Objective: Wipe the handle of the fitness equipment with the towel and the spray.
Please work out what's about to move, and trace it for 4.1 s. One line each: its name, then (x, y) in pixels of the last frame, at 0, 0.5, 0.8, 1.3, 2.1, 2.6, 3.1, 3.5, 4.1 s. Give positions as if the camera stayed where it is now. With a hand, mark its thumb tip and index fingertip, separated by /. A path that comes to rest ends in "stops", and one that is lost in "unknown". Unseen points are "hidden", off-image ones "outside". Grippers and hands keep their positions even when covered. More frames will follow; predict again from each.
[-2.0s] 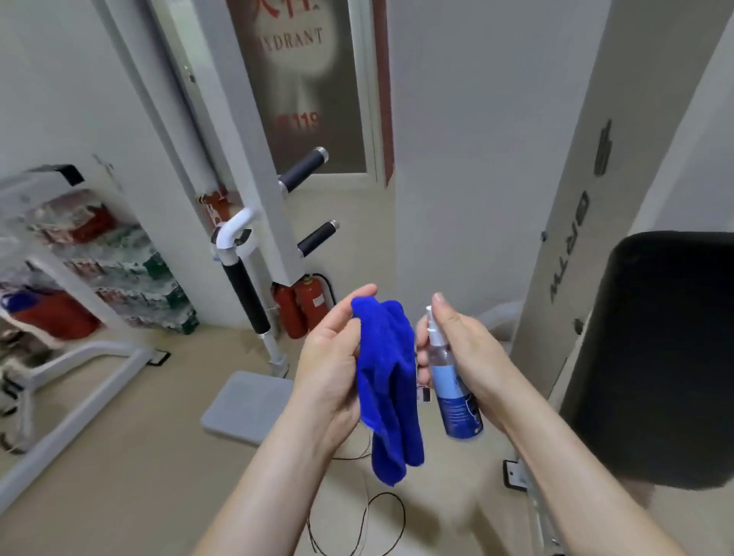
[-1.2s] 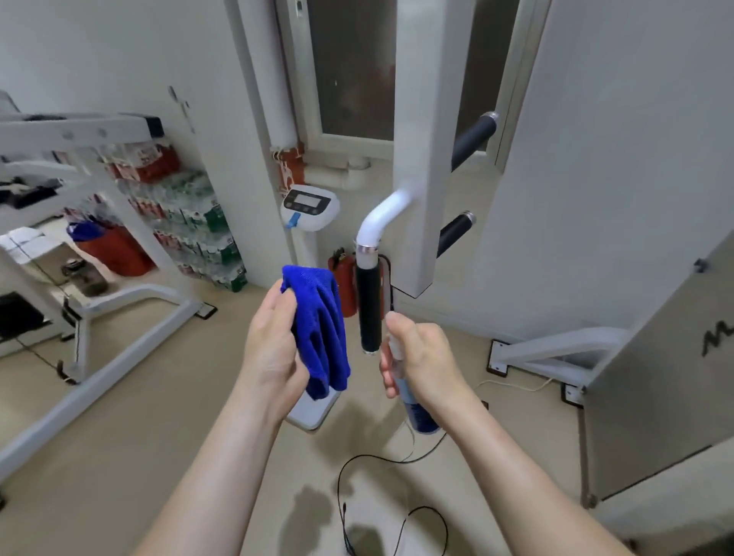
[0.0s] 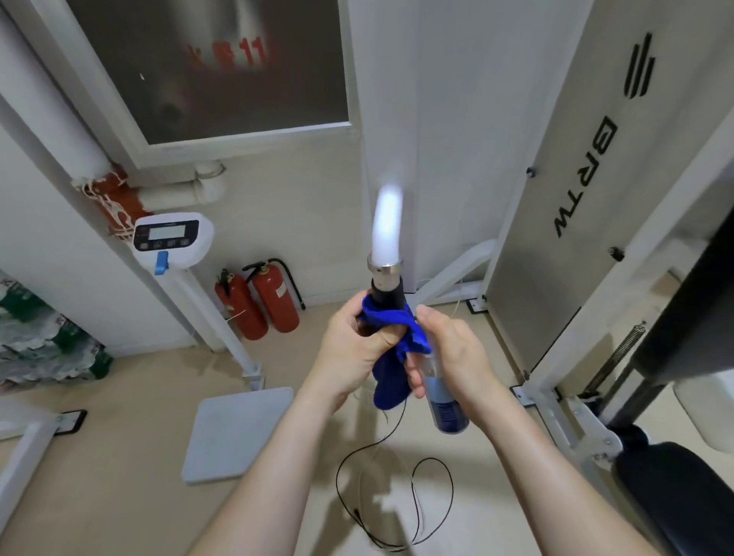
blue towel: (392, 350) (369, 377) (359, 353) (400, 377) (367, 309) (364, 341) (370, 396) (324, 281) (344, 312)
small spray bottle with blue label: (439, 387) (426, 385) (409, 380) (432, 402) (431, 335) (396, 370) (417, 414) (403, 358) (443, 341)
left hand: (404, 327)/(401, 305) (366, 329)/(353, 336) (377, 295)/(377, 271) (424, 335)/(415, 334) (322, 271)/(342, 265) (350, 300)/(379, 305) (354, 353)/(365, 367) (296, 250)/(353, 256) (333, 278)/(334, 256)
right hand: (415, 310)/(411, 357) (408, 308)/(389, 350) (397, 295)/(374, 307) (424, 326)/(417, 337) (405, 289)/(397, 288) (378, 324)/(383, 343) (392, 371)/(382, 367) (373, 303)/(382, 306) (407, 281)/(405, 281)

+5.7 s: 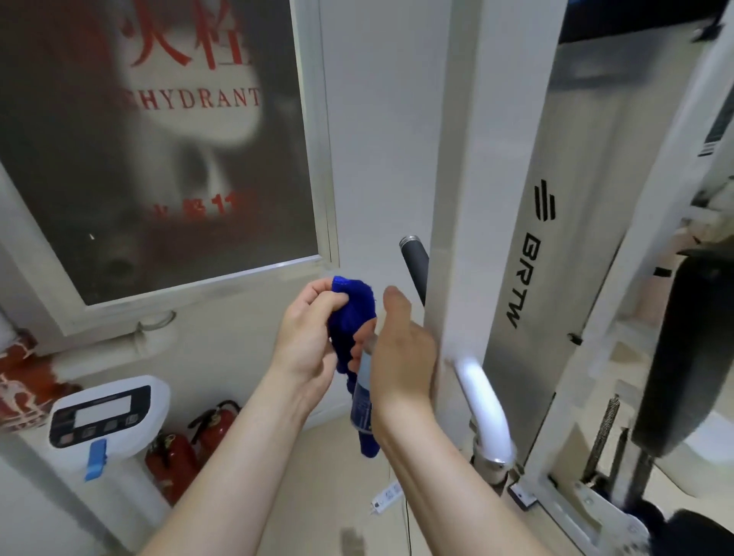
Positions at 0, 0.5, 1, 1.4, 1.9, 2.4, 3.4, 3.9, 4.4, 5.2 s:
blue towel: (353, 327) (354, 326) (367, 260) (423, 281) (416, 301) (409, 317) (417, 322) (453, 253) (453, 280) (480, 250)
small spray bottle with blue label: (364, 390) (367, 371) (353, 319) (356, 336) (377, 352) (377, 390) (516, 299) (488, 265) (490, 317) (498, 289)
left hand: (348, 283)/(354, 279) (348, 268)/(351, 259) (365, 221)/(375, 213) (412, 272)/(446, 283) unknown
right hand: (386, 287)/(358, 339) (398, 274)/(372, 317) (388, 261)/(364, 287) (386, 287)/(375, 302) (373, 325)/(378, 325) (352, 355)/(359, 311) (478, 275)/(487, 268) (456, 245)/(468, 245) (453, 294)/(458, 287) (464, 270)/(479, 276)

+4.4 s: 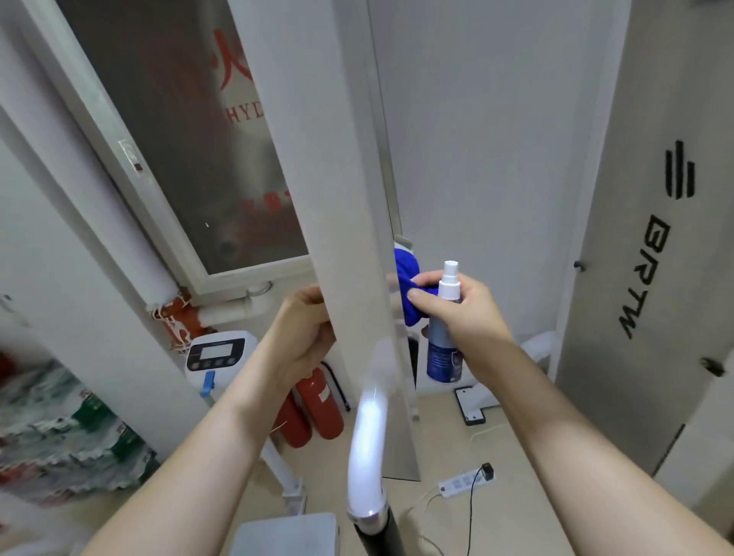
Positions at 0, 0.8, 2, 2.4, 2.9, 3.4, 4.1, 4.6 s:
blue towel: (407, 283) (449, 251) (403, 271) (523, 535) (479, 421) (434, 311) (413, 342) (427, 352)
small spray bottle with blue label: (446, 327) (479, 295) (512, 378) (517, 390) (492, 379) (500, 366) (453, 341) (452, 365)
left hand: (357, 307)/(365, 296) (456, 291)/(438, 275) (444, 340)/(443, 334) (505, 478)/(495, 471) (489, 443)/(486, 438) (456, 343)/(459, 335) (457, 388)/(450, 390) (422, 355)/(417, 346)
right hand: (409, 297)/(410, 290) (438, 272)/(453, 279) (485, 331)/(480, 356) (467, 339)/(489, 388) (446, 335)/(467, 377) (457, 314)/(455, 353) (415, 327)/(407, 335) (433, 360)/(431, 353)

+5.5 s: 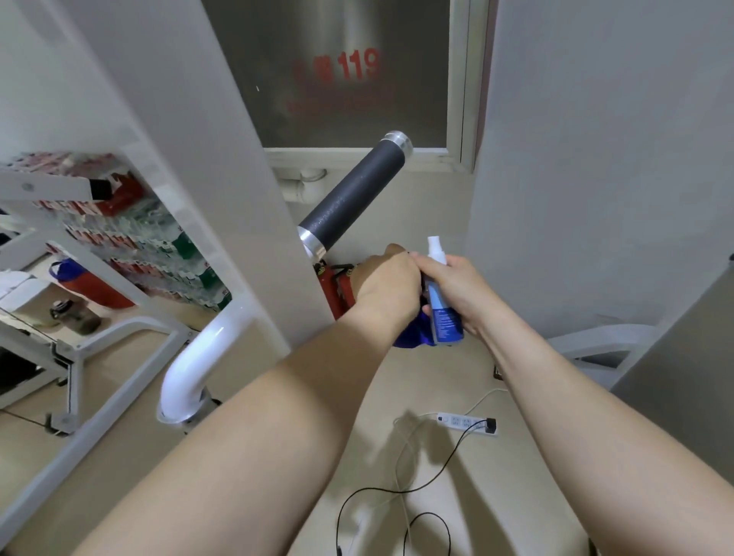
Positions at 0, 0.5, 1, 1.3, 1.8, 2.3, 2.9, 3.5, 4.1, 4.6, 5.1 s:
blue towel: (413, 330) (376, 288) (424, 295) (434, 355) (364, 292) (391, 339) hidden hidden hidden hidden hidden
small spray bottle with blue label: (440, 295) (411, 284) (452, 297) (448, 295) (435, 335) (530, 506) hidden hidden hidden hidden hidden
left hand: (408, 271)/(396, 265) (353, 316)/(357, 302) (404, 317)/(407, 288) (402, 293)/(400, 284) (392, 307)/(396, 264) (392, 413)/(405, 427) unknown
right hand: (407, 256)/(416, 276) (383, 262)/(392, 272) (416, 276)/(411, 282) (416, 274)/(410, 278) (403, 283)/(403, 314) (516, 384)/(491, 461) unknown

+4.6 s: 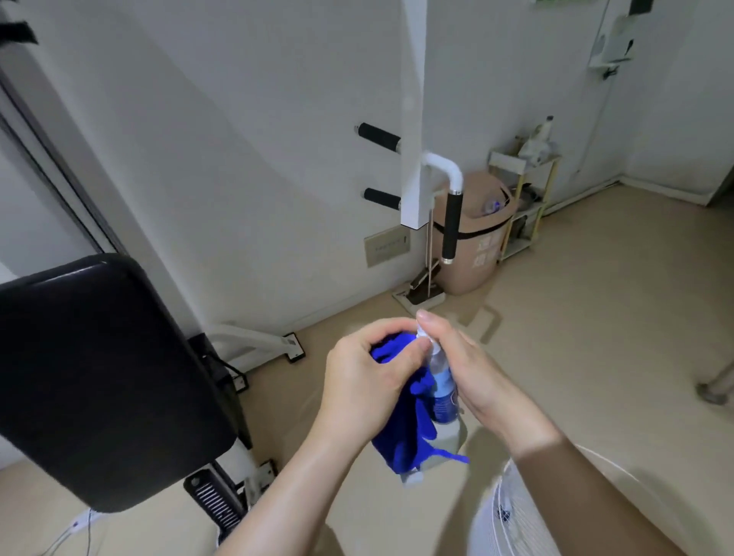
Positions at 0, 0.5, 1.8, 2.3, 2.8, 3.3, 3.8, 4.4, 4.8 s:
blue towel: (407, 413) (401, 280) (442, 214) (459, 199) (459, 206) (449, 251) (451, 214) (444, 292) (427, 210)
small spray bottle with blue label: (439, 381) (466, 267) (477, 244) (478, 215) (484, 220) (473, 252) (473, 228) (475, 215) (467, 215)
left hand: (428, 342)/(431, 331) (399, 255)/(406, 265) (418, 194)/(437, 200) (458, 213)/(459, 184) (447, 214)/(460, 184) (435, 255)/(446, 250) (452, 188)/(461, 199) (432, 262)/(441, 272) (432, 203)/(430, 202)
right hand: (413, 317)/(397, 344) (463, 226)/(455, 256) (451, 241)/(460, 236) (464, 203)/(462, 182) (469, 217)/(469, 195) (459, 249)/(455, 235) (461, 219)/(455, 205) (455, 200)/(454, 193) (448, 194)/(447, 197)

